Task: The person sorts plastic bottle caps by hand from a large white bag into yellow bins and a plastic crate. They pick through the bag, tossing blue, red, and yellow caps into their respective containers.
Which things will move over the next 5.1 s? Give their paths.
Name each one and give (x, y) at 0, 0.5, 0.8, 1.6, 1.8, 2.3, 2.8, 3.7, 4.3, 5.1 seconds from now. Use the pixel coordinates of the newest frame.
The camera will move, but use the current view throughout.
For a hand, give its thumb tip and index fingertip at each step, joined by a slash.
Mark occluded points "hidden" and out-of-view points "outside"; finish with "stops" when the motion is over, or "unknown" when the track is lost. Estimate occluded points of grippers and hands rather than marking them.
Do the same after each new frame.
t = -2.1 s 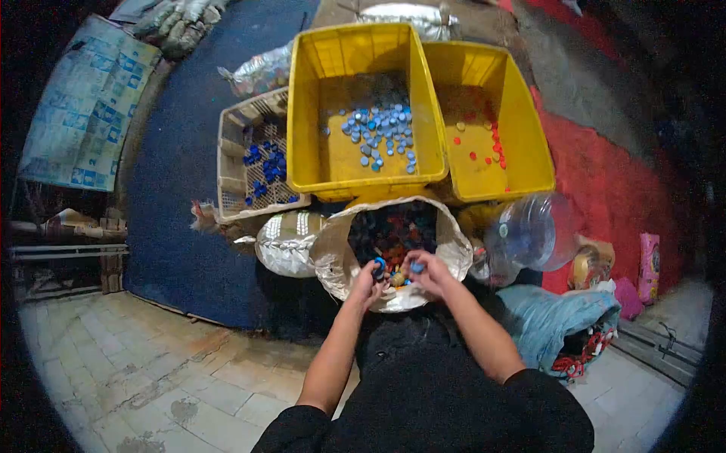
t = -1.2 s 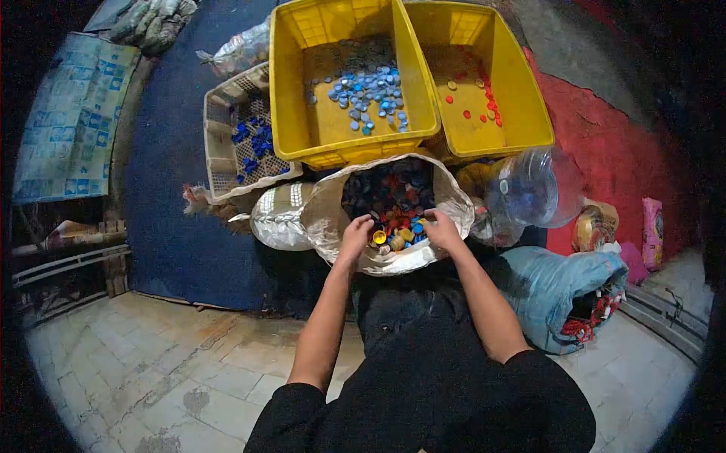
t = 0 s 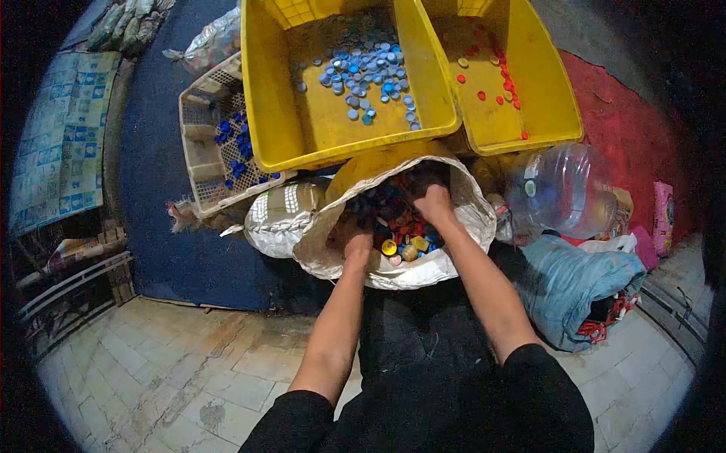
dark blue bottle caps: hidden hidden hidden (353, 269) (204, 224) hidden hidden hidden hidden hidden
dark blue bottle caps: hidden hidden (425, 217) (389, 270) (217, 214) hidden hidden hidden hidden hidden
red bottle caps: hidden hidden hidden hidden hidden hidden hidden hidden (442, 241) (420, 226)
left hand: (364, 232)/(360, 238) (374, 208)/(374, 199) (374, 209)/(374, 199) (349, 269)/(354, 265) (198, 244)/(188, 236) (346, 279)/(341, 272) (386, 281)/(379, 262) (381, 279)/(374, 268) (377, 241)/(376, 239) (361, 258)/(372, 260)
right hand: (409, 194)/(418, 183) (404, 218)/(403, 214) (422, 224)/(423, 214) (377, 246)/(374, 254) (236, 191)/(237, 198) (424, 240)/(423, 235) (415, 280)/(413, 269) (401, 242)/(402, 239) (446, 226)/(437, 229) (424, 227)/(429, 227)

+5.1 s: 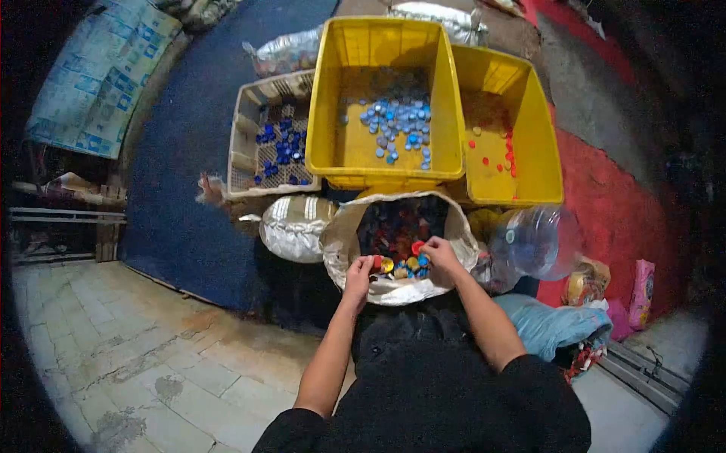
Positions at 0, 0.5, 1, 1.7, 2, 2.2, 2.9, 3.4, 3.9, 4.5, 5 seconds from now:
red bottle caps: (417, 247) (436, 255) (460, 250) (463, 266) (529, 169) (523, 181) hidden hidden hidden hidden hidden
red bottle caps: (377, 263) (408, 262) (418, 253) (433, 265) (539, 193) hidden hidden hidden hidden hidden hidden
left hand: (370, 256)/(377, 260) (403, 253)/(408, 256) (409, 244)/(428, 247) (434, 246)/(442, 253) (504, 180)/(508, 179) (444, 219)/(449, 230) (394, 245)/(385, 236) (386, 244)/(378, 235) (381, 225)/(379, 212) (392, 256)/(386, 251) (378, 252)/(385, 250)
right hand: (421, 248)/(424, 251) (443, 249)/(441, 246) (468, 238)/(456, 235) (478, 248)/(465, 248) (556, 205)/(541, 188) (497, 231)/(490, 231) (423, 234)/(427, 224) (404, 212)/(412, 200) (406, 221)/(410, 200) (425, 234)/(427, 222) (432, 251)/(433, 239)

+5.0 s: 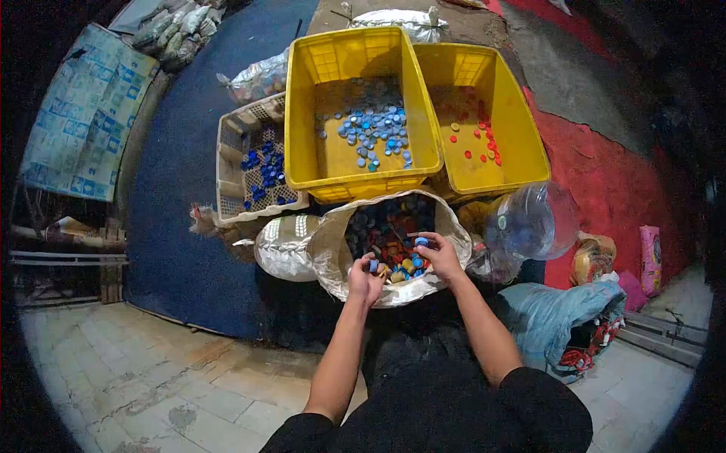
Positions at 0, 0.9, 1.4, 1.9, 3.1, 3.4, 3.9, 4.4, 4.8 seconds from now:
light blue bottle caps: (373, 265) hidden hidden (358, 239) (365, 283) (389, 232) hidden hidden hidden
light blue bottle caps: (422, 241) (425, 259) (426, 268) hidden (402, 259) (424, 243) hidden hidden hidden
left hand: (367, 256)/(374, 253) (350, 291)/(353, 284) (358, 246)/(356, 247) (357, 242)/(352, 244) (363, 282)/(370, 288) (387, 226)/(395, 235) (367, 232)/(371, 233) (408, 296)/(394, 288) (401, 294)/(389, 289)
right hand: (420, 247)/(420, 235) (379, 246)/(383, 242) (426, 250)/(422, 259) (383, 240)/(383, 239) (394, 250)/(392, 251) (419, 226)/(415, 224) (434, 225)/(431, 224) (418, 287)/(421, 281) (397, 259)/(398, 252)

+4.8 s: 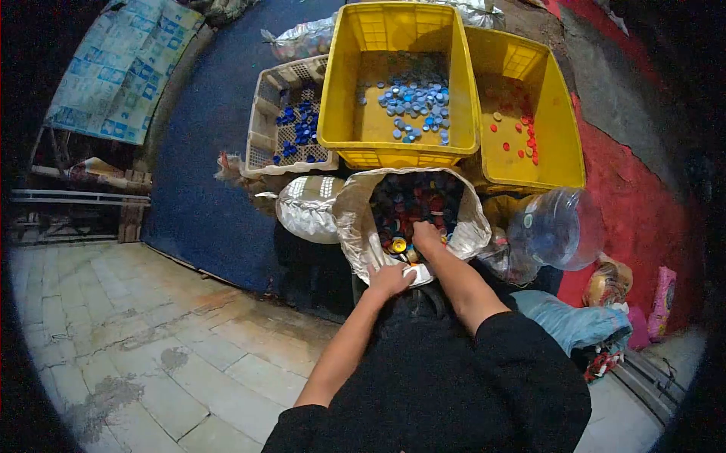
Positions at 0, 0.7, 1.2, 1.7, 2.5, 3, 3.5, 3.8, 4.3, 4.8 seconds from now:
red bottle caps: hidden (450, 253) (443, 241) (477, 156) (516, 153) stops
red bottle caps: hidden hidden (409, 227) (493, 165) hidden hidden hidden hidden hidden hidden
red bottle caps: hidden hidden hidden hidden hidden hidden (436, 234) (427, 216) (444, 232) (467, 255)
red bottle caps: hidden hidden hidden hidden hidden hidden hidden hidden (391, 236) (418, 227)
left hand: (413, 272)/(402, 265) (402, 223)/(398, 220) (404, 227)/(405, 228) (482, 151)/(497, 157) (408, 278)/(399, 268) (398, 255)/(391, 250) (403, 217)/(400, 202) (400, 222)/(399, 209) (396, 242)/(391, 234) (421, 230)/(424, 231)
right hand: (416, 236)/(418, 229) (461, 227)/(450, 223) (450, 229)/(442, 231) (541, 206)/(523, 191) (404, 232)/(409, 226) (404, 231)/(412, 225) (439, 234)/(436, 226) (419, 213)/(423, 217) (419, 212)/(424, 202) (475, 246)/(462, 244)

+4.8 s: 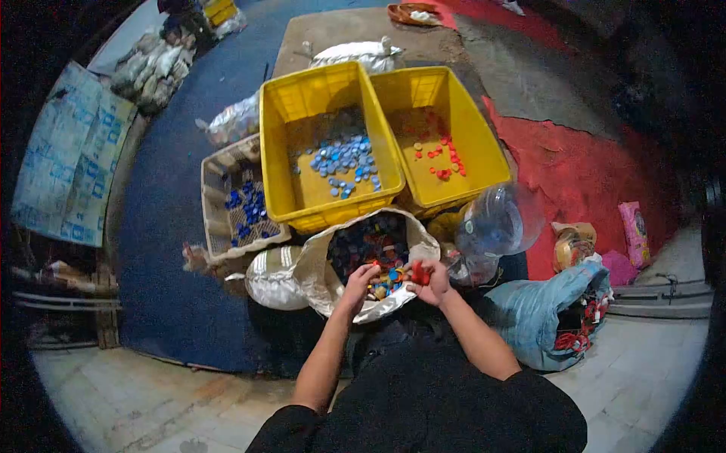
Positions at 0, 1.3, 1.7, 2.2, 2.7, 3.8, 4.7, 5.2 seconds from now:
yellow bottle caps: hidden hidden (364, 284) (353, 290) (341, 296) (397, 270) (398, 275) (398, 279)
yellow bottle caps: hidden hidden hidden hidden hidden (417, 262) (389, 266) (429, 278)
left hand: (376, 266)/(380, 267) (388, 307)/(375, 303) (373, 288)/(368, 285) (364, 270)/(359, 272) (339, 295)/(343, 288) (397, 271)/(395, 266) (365, 268)/(360, 263) (384, 264)/(398, 266)
right hand: (425, 264)/(414, 266) (383, 276)/(378, 272) (382, 263)/(383, 263) (392, 259)/(390, 261) (381, 277)/(383, 275) (422, 252)/(412, 254) (386, 270)/(390, 257) (433, 263)/(424, 266)

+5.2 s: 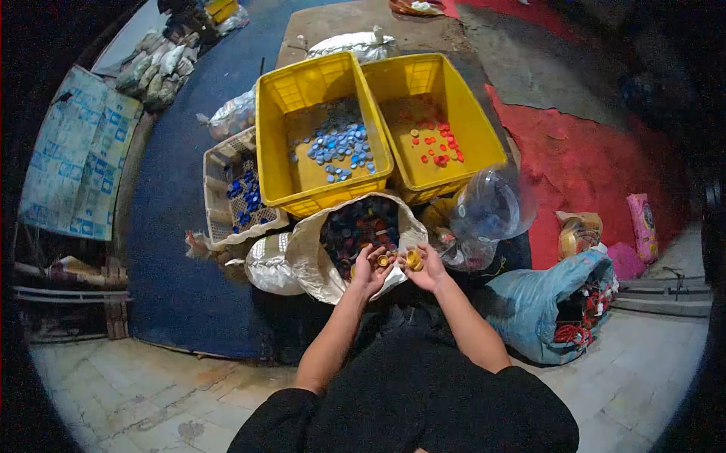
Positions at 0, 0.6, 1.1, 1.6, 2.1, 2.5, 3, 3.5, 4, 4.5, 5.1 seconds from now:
yellow bottle caps: hidden hidden hidden hidden hidden hidden (360, 254) (366, 256) (372, 259) (377, 261) hidden
yellow bottle caps: hidden hidden hidden hidden hidden hidden (377, 252) (371, 253) (389, 257) (409, 265) hidden
left hand: (370, 245)/(384, 248) (363, 231)/(371, 233) (378, 291)/(368, 287) (369, 256)/(364, 257) (369, 271)/(363, 270) (367, 265)/(361, 261) (354, 252)/(360, 253) (364, 252)/(355, 238) (356, 250)/(353, 242) (374, 252)/(380, 251) (360, 194)/(371, 192)
right hand: (419, 244)/(409, 247) (436, 219)/(424, 222) (378, 265)/(379, 261) (392, 254)/(391, 252) (380, 260)/(382, 259) (375, 255)/(379, 255) (381, 245)/(381, 247) (369, 235)/(366, 250) (388, 249)/(381, 251) (405, 253)/(399, 256) (447, 201)/(431, 203)

